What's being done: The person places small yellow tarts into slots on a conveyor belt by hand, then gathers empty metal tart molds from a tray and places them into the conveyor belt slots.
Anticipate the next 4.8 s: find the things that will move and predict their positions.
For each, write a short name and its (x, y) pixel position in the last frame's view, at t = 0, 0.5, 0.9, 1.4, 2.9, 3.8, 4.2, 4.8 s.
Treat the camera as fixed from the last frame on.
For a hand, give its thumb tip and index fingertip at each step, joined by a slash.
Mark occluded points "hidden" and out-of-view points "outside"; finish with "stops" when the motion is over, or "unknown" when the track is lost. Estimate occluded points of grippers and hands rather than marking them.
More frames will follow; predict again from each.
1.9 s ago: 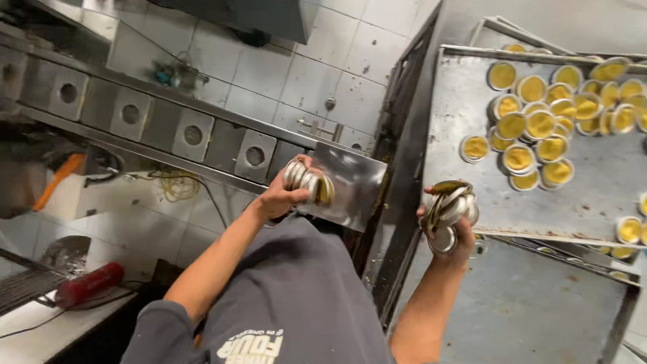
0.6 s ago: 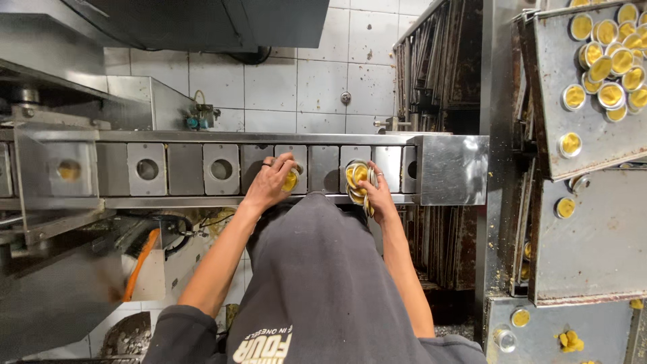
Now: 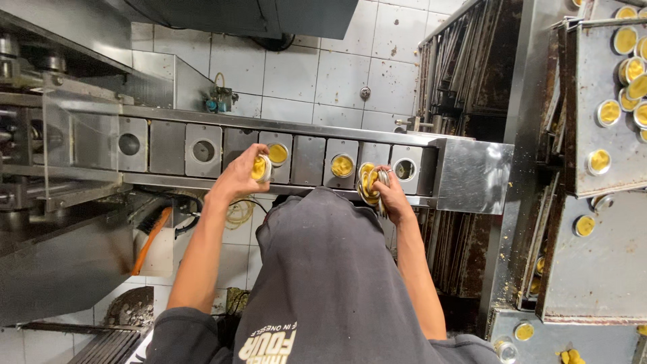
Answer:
stack of yellow tarts in metal molds: (260, 168) (241, 175) (283, 189) (277, 187) (235, 168) (198, 175) (275, 147) (245, 163)
bunch of yellow tarts in metal molds: (373, 183) (367, 183) (355, 171) (338, 171) (369, 173) (351, 170) (306, 154) (365, 173)
yellow tart in metal mold: (277, 154) (245, 154) (182, 161) (182, 161) (182, 161) hidden hidden hidden
yellow tart in metal mold: (343, 166) (343, 166) (281, 164) (77, 142) (77, 142) (77, 142) (77, 142) hidden
yellow tart in metal mold: hidden hidden hidden (323, 166) (236, 145) (162, 146) (19, 138) (19, 138)
yellow tart in metal mold: hidden hidden hidden hidden (336, 146) (336, 146) (273, 144) hidden
left hand: (268, 188)/(268, 153) (241, 197)/(247, 156) (273, 205)/(291, 171) (274, 204)/(285, 163) (244, 188)/(237, 158) (212, 190)/(199, 161) (279, 165)/(269, 137) (253, 180)/(245, 153)
right hand: (371, 193)/(374, 171) (366, 189)/(370, 170) (355, 174)/(365, 160) (335, 175)/(347, 159) (365, 175)/(377, 160) (346, 174)/(358, 156) (301, 161)/(309, 142) (363, 178)/(374, 165)

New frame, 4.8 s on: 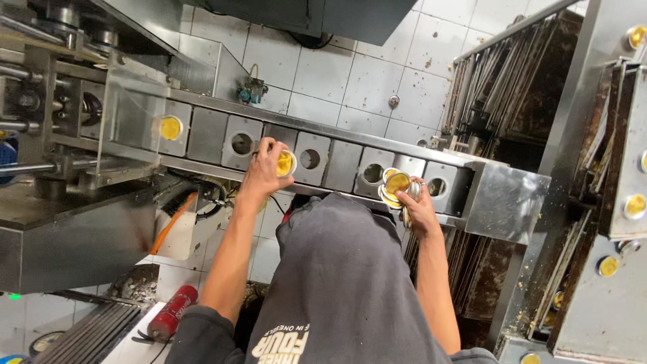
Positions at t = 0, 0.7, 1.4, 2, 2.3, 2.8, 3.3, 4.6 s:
stack of yellow tarts in metal molds: (284, 163) (277, 177) (288, 157) (256, 145) (245, 144) (275, 152) (244, 142) (206, 153)
bunch of yellow tarts in metal molds: (399, 187) (400, 193) (397, 194) (400, 200) stops
yellow tart in metal mold: hidden (282, 173) (237, 172) (237, 172) (237, 172) (237, 172) (237, 172) hidden
left hand: (290, 181)/(286, 152) (279, 193)/(279, 166) (299, 169)/(284, 146) (272, 154)/(251, 132) (259, 152)/(237, 130) (295, 161)/(271, 140) (265, 145)/(237, 130) (215, 162)/(192, 139)
right hand: (396, 192)/(409, 181) (397, 200)/(410, 189) (395, 201)/(409, 188) (398, 206)/(412, 194) (398, 205)/(413, 193) (397, 204)/(411, 194) (400, 207)/(414, 197) (400, 202)/(413, 189)

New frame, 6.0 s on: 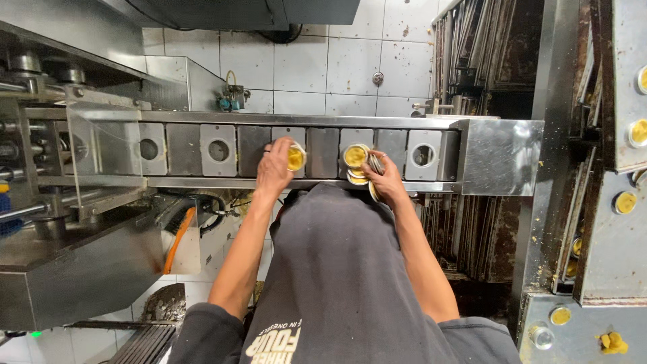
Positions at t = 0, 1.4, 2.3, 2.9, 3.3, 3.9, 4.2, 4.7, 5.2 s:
stack of yellow tarts in metal molds: (294, 158) (320, 154) (301, 161) (327, 163) (273, 167) (221, 171) (270, 172) (285, 161) (279, 177)
bunch of yellow tarts in metal molds: (361, 164) (403, 165) (383, 156) (413, 168) (324, 168) (283, 177) (311, 164) (356, 154) (331, 156)
left hand: (290, 167)/(293, 149) (310, 164)/(318, 144) (301, 172)/(302, 150) (321, 175)/(328, 152) (282, 177)/(266, 154) (235, 185)/(212, 164) (279, 187)/(265, 160) (289, 178)/(281, 153) (290, 188)/(275, 165)
right hand: (359, 167)/(369, 151) (399, 166)/(411, 153) (382, 159)/(391, 148) (402, 164)/(417, 157) (333, 175)/(316, 155) (292, 176)/(279, 170) (312, 177)/(305, 154) (350, 168)/(356, 142) (330, 168)/(329, 144)

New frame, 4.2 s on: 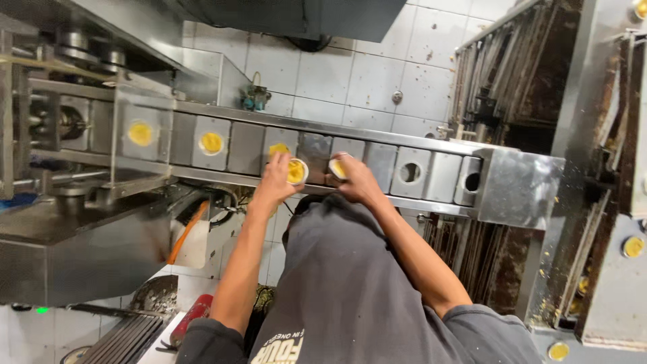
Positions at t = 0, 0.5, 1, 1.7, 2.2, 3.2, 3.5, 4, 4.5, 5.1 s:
stack of yellow tarts in metal molds: (295, 171) (312, 162) (305, 177) (277, 165) (287, 162) (365, 163) (351, 167) (330, 174) (342, 169) (372, 184)
bunch of yellow tarts in metal molds: (338, 168) (426, 179) (410, 205) (416, 195) (412, 189) (514, 186) (500, 187) (471, 191) (549, 206) outside
left hand: (302, 187)/(292, 159) (313, 179)/(309, 154) (314, 190)/(303, 166) (283, 180)/(273, 155) (292, 179)/(285, 153) (366, 176)/(371, 151) (352, 179)/(357, 156) (337, 186)/(333, 163) (365, 183)/(343, 164) (394, 189)/(378, 179)
right hand: (337, 181)/(333, 158) (375, 177)/(384, 152) (355, 174)/(357, 150) (379, 184)/(392, 161) (362, 181)/(364, 159) (416, 183)/(446, 164) (409, 183)/(424, 162) (401, 181)/(416, 162) (422, 185)/(433, 166) (404, 191)/(407, 172)

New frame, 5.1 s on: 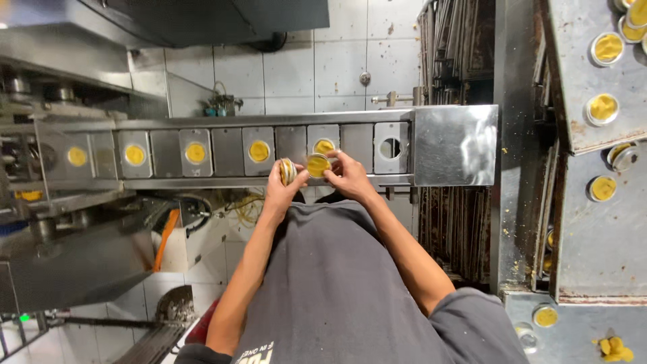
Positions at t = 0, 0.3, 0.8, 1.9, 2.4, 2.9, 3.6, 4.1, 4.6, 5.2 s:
stack of yellow tarts in metal molds: (287, 171) (289, 164) (257, 154) (286, 175) (276, 167) (285, 160) (294, 156) (296, 156) (266, 155) (236, 161)
bunch of yellow tarts in metal molds: (317, 165) (349, 159) (262, 149) (257, 154) (118, 159) stops
yellow tart in metal mold: hidden hidden hidden hidden hidden hidden (300, 159) (333, 154) (305, 155) (258, 158)
left hand: (307, 172)/(297, 165) (307, 169)/(295, 155) (276, 160)/(266, 149) (281, 185)/(287, 163) (291, 188)/(279, 158) (304, 169)/(295, 152) (311, 169)/(297, 151) (301, 170)/(292, 143) (272, 169)/(262, 149) (239, 174)/(234, 155)
right hand: (323, 172)/(326, 154) (367, 159)/(374, 144) (336, 163)/(352, 141) (346, 166)/(358, 146) (294, 163)/(297, 152) (293, 166)/(295, 148) (329, 170)/(338, 162) (349, 164)/(369, 141) (328, 165)/(336, 145) (299, 161)/(304, 149)

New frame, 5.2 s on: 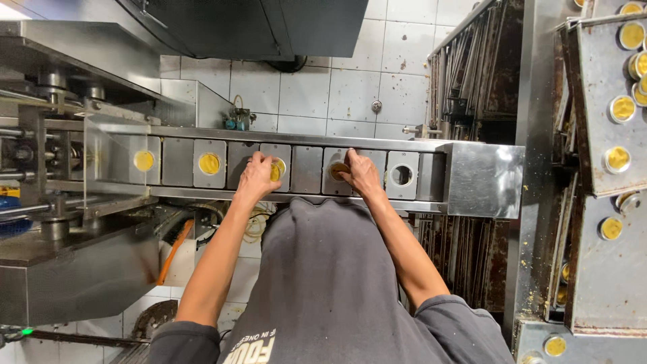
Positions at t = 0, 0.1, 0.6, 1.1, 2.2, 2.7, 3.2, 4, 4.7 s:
stack of yellow tarts in metal molds: (276, 169) (270, 169) (260, 183) (240, 180) (274, 176) (330, 167) (298, 168) (254, 163) (214, 171)
yellow tart in metal mold: (340, 169) (331, 168) (282, 168) (266, 160) (272, 161) stops
small stack of metal tart molds: (628, 202) (628, 202) (628, 202) (628, 202) (628, 202) (628, 202) (628, 202) (628, 202) (612, 203)
left hand: (278, 183)/(274, 163) (272, 183)/(270, 163) (266, 192)/(259, 171) (249, 188)/(243, 169) (281, 185)/(271, 159) (335, 180)/(332, 158) (309, 170)/(300, 155) (273, 173)/(266, 166) (256, 199)/(247, 193)
right hand: (341, 175)/(349, 164) (335, 175)/(342, 162) (308, 172)/(313, 161) (304, 164)/(310, 152) (336, 180)/(335, 170) (427, 208)/(429, 200) (499, 225)/(499, 218) (502, 232)/(506, 227) (601, 210)/(629, 210)

